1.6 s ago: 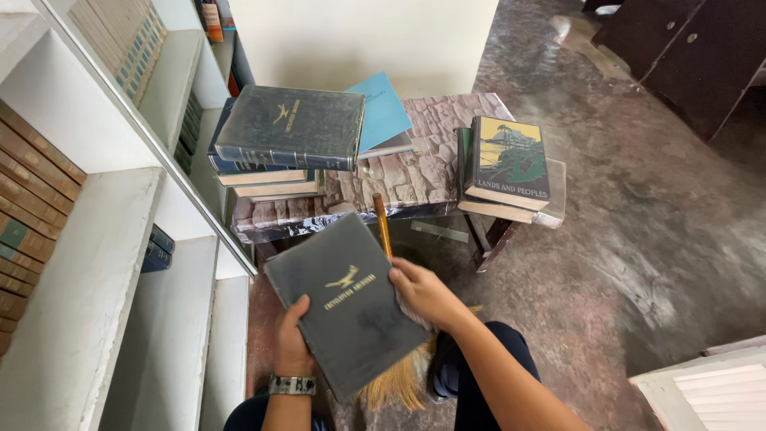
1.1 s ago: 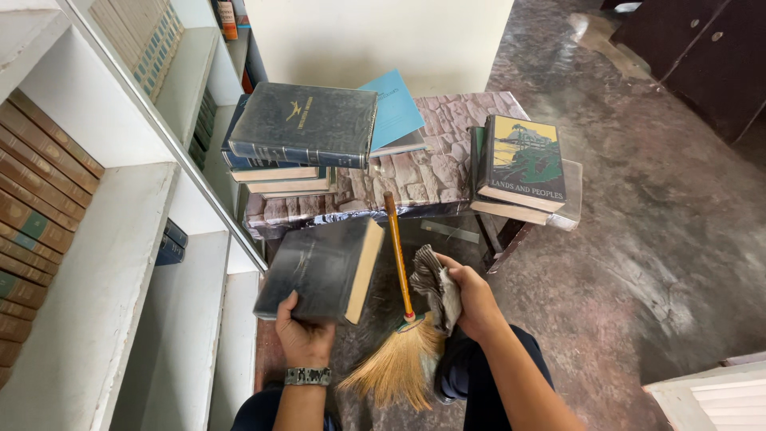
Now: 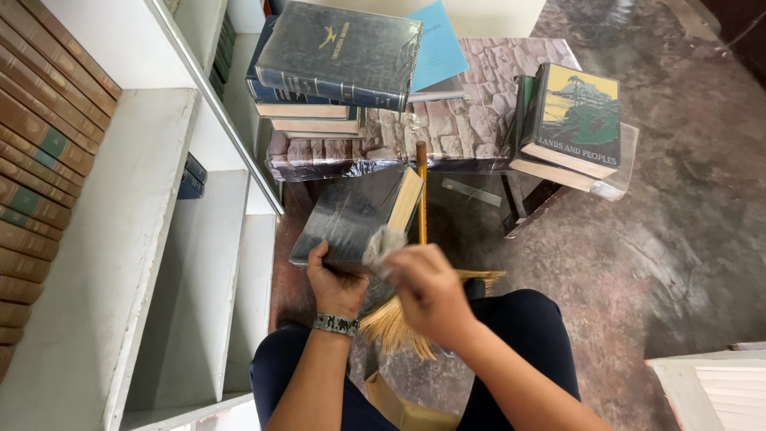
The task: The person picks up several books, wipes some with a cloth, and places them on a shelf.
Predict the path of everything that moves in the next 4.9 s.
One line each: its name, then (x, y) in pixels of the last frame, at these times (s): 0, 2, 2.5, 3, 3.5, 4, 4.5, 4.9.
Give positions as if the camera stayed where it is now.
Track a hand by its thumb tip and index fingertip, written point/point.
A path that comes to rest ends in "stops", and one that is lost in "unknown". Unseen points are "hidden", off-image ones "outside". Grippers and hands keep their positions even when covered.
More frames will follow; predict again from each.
dark plastic-covered encyclopedia: (356, 220) (416, 229) (423, 222) (431, 207) (424, 206) (376, 224) (388, 229) (405, 233)
striped gray cloth: (384, 249) (461, 279) (467, 273) (463, 275) (460, 276) (419, 287) (444, 237) (484, 206)
right hand: (393, 285)/(382, 274) (443, 241)/(438, 234) (451, 237)/(445, 231) (471, 232)/(453, 229) (454, 243)/(436, 235) (409, 263)/(403, 268) (445, 252)/(441, 236) (478, 223)/(481, 195)

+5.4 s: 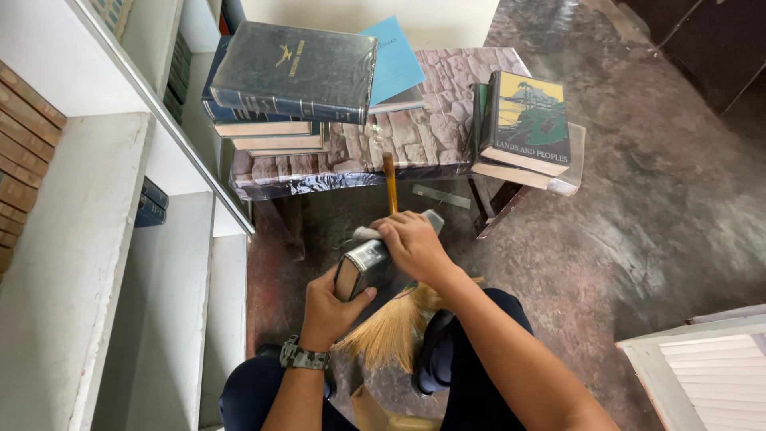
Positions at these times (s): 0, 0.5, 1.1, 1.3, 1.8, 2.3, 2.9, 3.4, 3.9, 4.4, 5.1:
dark plastic-covered encyclopedia: (376, 263) (386, 278) (395, 293) (395, 301) (346, 240) (398, 249) (351, 238) (343, 240) (336, 238) (338, 233) (360, 236)
striped gray cloth: (366, 233) (361, 251) (389, 259) (357, 262) (495, 191) (301, 264) (361, 213) (329, 248) (404, 198) (393, 201) (463, 177)
left hand: (375, 298)/(358, 296) (375, 297)/(359, 294) (373, 303)/(365, 293) (373, 304)/(361, 299) (307, 266)/(298, 253) (355, 291)/(339, 274) (320, 264)/(310, 259) (298, 257)/(300, 254) (286, 262)/(303, 255) (297, 269)/(306, 261) (307, 270)/(319, 255)
right hand: (375, 244)/(365, 243) (381, 266)/(358, 244) (389, 277)/(369, 247) (365, 285)/(352, 252) (507, 185)/(501, 183) (321, 284)/(312, 253) (378, 238)/(379, 204) (349, 262)/(338, 231) (419, 219)/(412, 204) (393, 220)/(400, 194) (477, 168)/(475, 163)

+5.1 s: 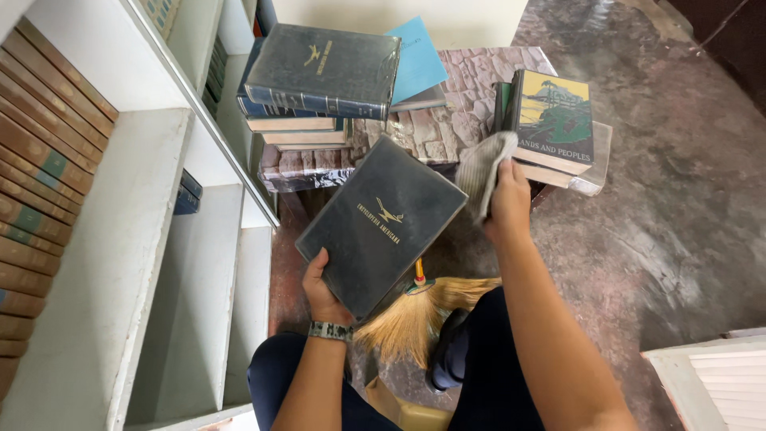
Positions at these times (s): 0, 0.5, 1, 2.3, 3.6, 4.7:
dark plastic-covered encyclopedia: (381, 227) (378, 249) (326, 214) (330, 241) (351, 257) (347, 283)
striped gray cloth: (482, 172) (415, 153) (447, 252) (342, 275) (413, 321) hidden
left hand: (329, 258)/(341, 245) (311, 263)/(332, 241) (290, 257)/(303, 239) (308, 255)/(323, 254) (315, 263)/(345, 269) (363, 270)/(345, 289)
right hand: (496, 163)/(495, 159) (433, 167)/(426, 145) (453, 242)/(441, 238) (369, 289)/(361, 283) (380, 329)/(370, 268) (389, 334)/(366, 284)

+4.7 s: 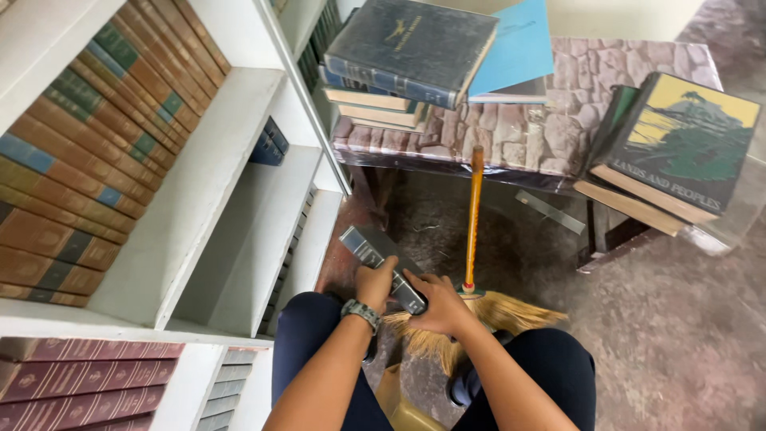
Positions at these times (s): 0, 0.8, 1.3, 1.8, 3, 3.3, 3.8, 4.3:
dark plastic-covered encyclopedia: (383, 268) (385, 214) (284, 224) (232, 269) (213, 253) (221, 258) stops
striped gray cloth: hidden (425, 283) (413, 284) (407, 294) (412, 285) (410, 287) (419, 283) (427, 273)
left hand: (403, 260)/(383, 272) (398, 249)/(382, 245) (308, 259)/(280, 254) (263, 286)/(242, 296) (217, 240)/(225, 275) (243, 257)/(220, 286) (330, 230)/(322, 229) (433, 79)/(425, 98)
right hand: (410, 330)/(403, 275) (403, 306)/(422, 251) (398, 298)/(411, 259) (393, 303)/(400, 268) (399, 291)/(402, 272) (397, 291)/(401, 271) (407, 287)/(409, 267) (416, 278)/(418, 263)

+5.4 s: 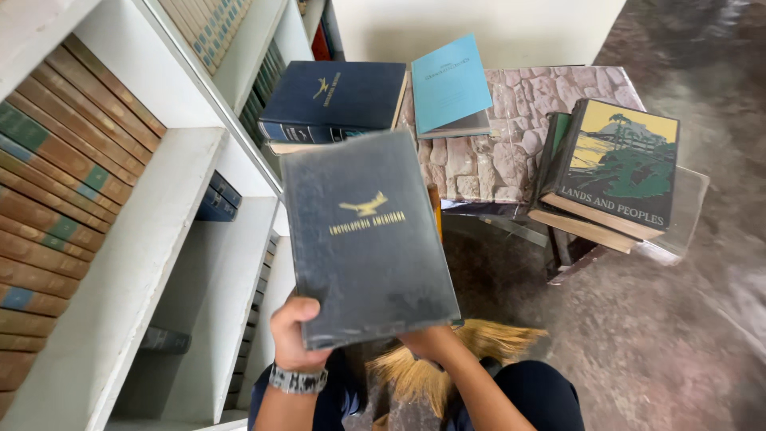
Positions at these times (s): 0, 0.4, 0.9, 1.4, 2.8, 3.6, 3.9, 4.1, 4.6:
dark plastic-covered encyclopedia: (369, 237) (381, 284) (392, 280) (397, 263) (415, 287) (416, 294) (406, 275) (384, 260) (387, 260)
striped gray cloth: hidden hidden (459, 273) (380, 301) (373, 269) (379, 225) (353, 260) (334, 284) (358, 313)
left hand: (321, 307)/(333, 264) (334, 337)/(350, 309) (346, 333)/(357, 305) (353, 315)/(362, 300) (391, 357)/(382, 295) (397, 351)/(382, 279) (328, 328)/(357, 276) (287, 311)/(341, 274) (328, 293)/(375, 291)
right hand: (400, 336)/(400, 327) (428, 305)/(428, 309) (471, 278)/(474, 273) (354, 345)/(367, 320) (377, 274)/(393, 232) (367, 238)/(411, 209) (336, 287)/(364, 235) (317, 323)/(346, 260) (357, 329)/(366, 284)

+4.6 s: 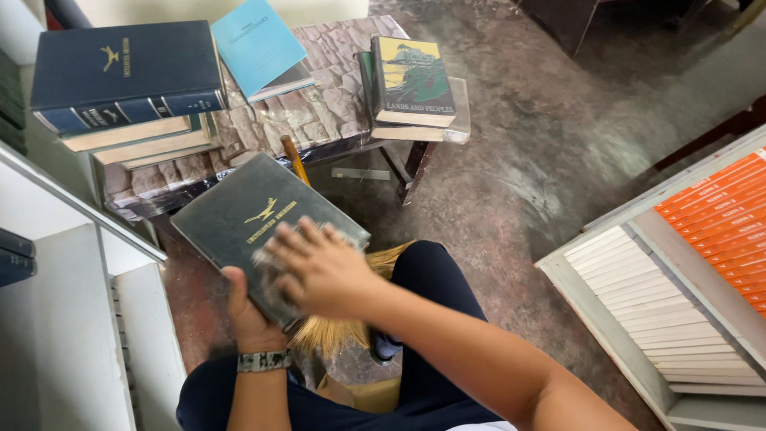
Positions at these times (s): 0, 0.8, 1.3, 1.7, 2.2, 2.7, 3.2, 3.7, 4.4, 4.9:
dark plastic-covered encyclopedia: (269, 233) (316, 258) (304, 251) (312, 264) (301, 248) (315, 259) (294, 236) (264, 239) (231, 262) (230, 253)
striped gray cloth: (273, 273) (257, 167) (334, 176) (273, 209) (344, 178) (243, 192) (337, 133) (279, 189) (317, 225) (302, 206)
left hand: (230, 272)/(278, 252) (309, 309)/(302, 279) (307, 308)/(299, 272) (317, 296)/(304, 271) (310, 300)/(294, 274) (314, 301)/(307, 271) (260, 293)/(273, 257) (235, 288)/(241, 260) (218, 289)/(229, 288) (217, 281)/(227, 271)
right hand: (279, 284)/(267, 246) (263, 157)/(256, 156) (307, 154)/(340, 162) (265, 198)/(253, 208) (318, 152)/(323, 167) (255, 185)/(279, 191) (344, 99)/(333, 106) (278, 183)/(271, 181) (315, 211)/(320, 199) (271, 247)/(270, 245)

